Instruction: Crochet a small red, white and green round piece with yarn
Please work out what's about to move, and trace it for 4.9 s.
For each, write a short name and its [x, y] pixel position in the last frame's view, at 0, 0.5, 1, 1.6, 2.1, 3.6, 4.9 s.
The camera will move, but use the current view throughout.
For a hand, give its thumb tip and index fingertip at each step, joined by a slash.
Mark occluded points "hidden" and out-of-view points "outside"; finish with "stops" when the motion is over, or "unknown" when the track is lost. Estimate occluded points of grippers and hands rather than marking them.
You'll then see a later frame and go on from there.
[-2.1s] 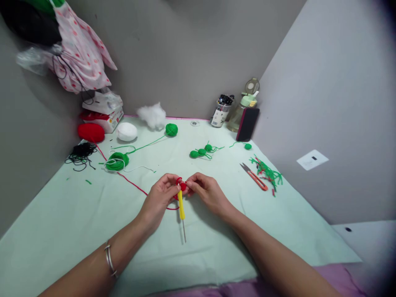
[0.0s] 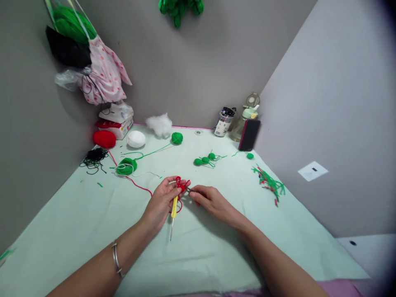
yellow-handled crochet hook: [174, 207] [174, 207] [174, 207] [196, 186] [206, 185] [238, 190] [226, 188]
small red crochet piece: [182, 186] [182, 187] [182, 187] [188, 190] [188, 192] [234, 200] [220, 199]
orange thread snips: [197, 194] [196, 193] [204, 182] [211, 180] stops
loosely wound green yarn skein: [127, 167] [127, 167] [127, 167] [127, 167] [127, 167] hidden [135, 161]
left hand: [186, 185]/[179, 179] [187, 185]/[179, 179] [186, 186]/[179, 180] [188, 184]/[185, 183] [186, 180]/[189, 185] [157, 163]/[155, 162] [165, 169]/[163, 173]
right hand: [190, 192]/[196, 204] [190, 191]/[196, 203] [197, 183]/[196, 185] [196, 187]/[191, 187] [198, 184]/[196, 187] [234, 194]/[230, 194] [220, 192]/[216, 193]

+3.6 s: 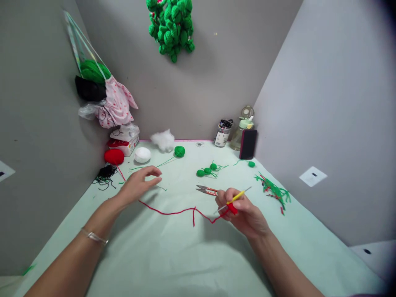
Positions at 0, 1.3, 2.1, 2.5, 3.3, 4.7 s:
yellow-handled crochet hook: [235, 199] [224, 198] [213, 206] [216, 210] [235, 215] [253, 218]
small red crochet piece: [232, 209] [220, 208] [210, 230] [213, 237] [220, 233] [206, 227]
white yarn strand: hidden hidden [196, 211] [198, 216] [192, 202] [195, 209]
loosely wound green yarn skein: hidden [142, 176] [150, 179] stops
left hand: [162, 176]/[160, 176] [169, 182]/[168, 186] [196, 209]/[199, 214] [195, 203]/[200, 192] [203, 204]/[199, 195] [209, 214]/[204, 196]
right hand: [231, 203]/[228, 203] [219, 201]/[216, 203] [198, 215]/[201, 217] [200, 219]/[202, 223] [221, 217]/[215, 220] [234, 215]/[225, 217]

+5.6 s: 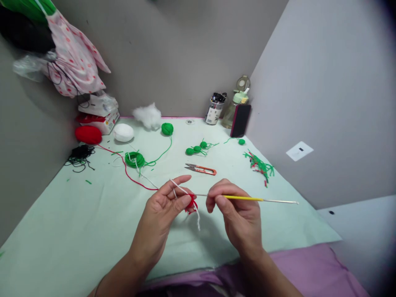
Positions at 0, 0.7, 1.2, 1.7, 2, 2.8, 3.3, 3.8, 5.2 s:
yellow-handled crochet hook: [241, 198] [241, 198] [238, 204] [219, 219] [209, 233] [236, 190] [240, 197] [230, 191] [240, 195]
left hand: [194, 191]/[190, 175] [194, 191]/[191, 181] [193, 192]/[189, 181] [197, 196]/[183, 173] [195, 194]/[181, 171] [194, 192]/[192, 176] [195, 192]/[193, 180] [198, 198]/[192, 180] [192, 195]/[194, 183]
right hand: [214, 195]/[209, 196] [215, 195]/[210, 197] [210, 199]/[205, 201] [200, 208]/[189, 203] [198, 208]/[184, 201] [218, 189]/[209, 193] [213, 193]/[203, 192] [209, 191]/[201, 191] [217, 195]/[206, 201]

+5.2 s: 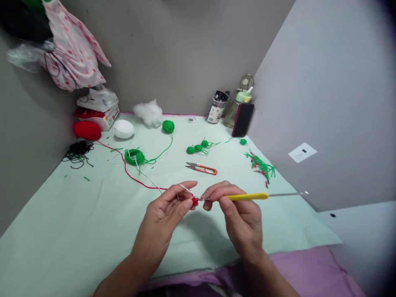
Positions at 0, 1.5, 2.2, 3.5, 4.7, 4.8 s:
yellow-handled crochet hook: [244, 197] [235, 194] [228, 192] [232, 192] [233, 188] [234, 189]
small red crochet piece: [194, 201] [205, 221] [211, 222] [195, 207] [195, 204] [195, 202]
white yarn strand: [185, 189] [182, 193] [180, 191] [183, 197] [178, 192] [177, 192]
left hand: [193, 196]/[196, 183] [193, 207]/[194, 190] [186, 196]/[190, 187] [188, 202]/[204, 188] [188, 199]/[193, 181] [188, 198]/[193, 181]
right hand: [220, 196]/[209, 202] [221, 200]/[215, 210] [215, 204]/[212, 217] [211, 197]/[205, 206] [216, 190]/[208, 197] [216, 189]/[207, 196]

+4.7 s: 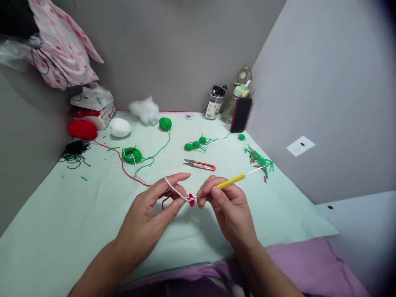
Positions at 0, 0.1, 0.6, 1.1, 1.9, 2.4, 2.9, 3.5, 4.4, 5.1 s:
yellow-handled crochet hook: [228, 183] [230, 184] [231, 187] [227, 192] [219, 244] [238, 205] [234, 188] [213, 230] [228, 190] [233, 211]
small red crochet piece: [191, 200] [191, 198] [189, 197] [185, 194] [193, 196] [187, 209] [186, 203] stops
white yarn strand: [174, 189] [173, 189] [172, 187] [167, 189] [176, 187] [182, 190] [178, 185] [183, 184] [181, 187] [178, 187]
left hand: [184, 196]/[189, 177] [184, 195]/[189, 177] [183, 192]/[187, 176] [193, 193]/[186, 174] [195, 195]/[188, 171] [192, 204]/[188, 189] [192, 198]/[187, 179] [194, 195]/[190, 173] [189, 197]/[191, 179] [191, 198]/[188, 179]
right hand: [212, 186]/[204, 193] [211, 185]/[203, 191] [210, 188]/[200, 193] [205, 190]/[197, 191] [192, 212]/[185, 204] [210, 203]/[199, 203] [216, 189]/[207, 193] [195, 204]/[184, 196] [208, 191]/[200, 193] [206, 204]/[192, 204]

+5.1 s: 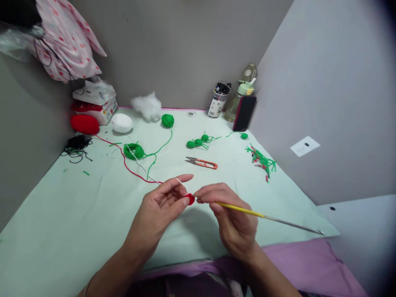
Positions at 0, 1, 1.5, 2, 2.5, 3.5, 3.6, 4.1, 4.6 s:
yellow-handled crochet hook: [238, 210] [241, 194] [240, 197] [241, 209] [245, 214] [242, 205] [242, 195] [217, 228] [229, 191]
small red crochet piece: [189, 199] [194, 199] [190, 202] [187, 198] [186, 202] [188, 201] [189, 201] [189, 210] [193, 203]
left hand: [194, 195]/[192, 176] [190, 191]/[192, 176] [187, 187]/[189, 177] [185, 187]/[186, 176] [188, 191]/[190, 178] [192, 194]/[192, 176] [192, 194]/[190, 176] [194, 192]/[193, 175] [196, 195]/[196, 176]
right hand: [210, 202]/[197, 201] [217, 193]/[208, 196] [214, 197]/[204, 202] [212, 203]/[201, 203] [213, 206]/[200, 206] [214, 200]/[202, 198] [218, 195]/[207, 196] [198, 203]/[189, 196] [206, 191]/[196, 193]

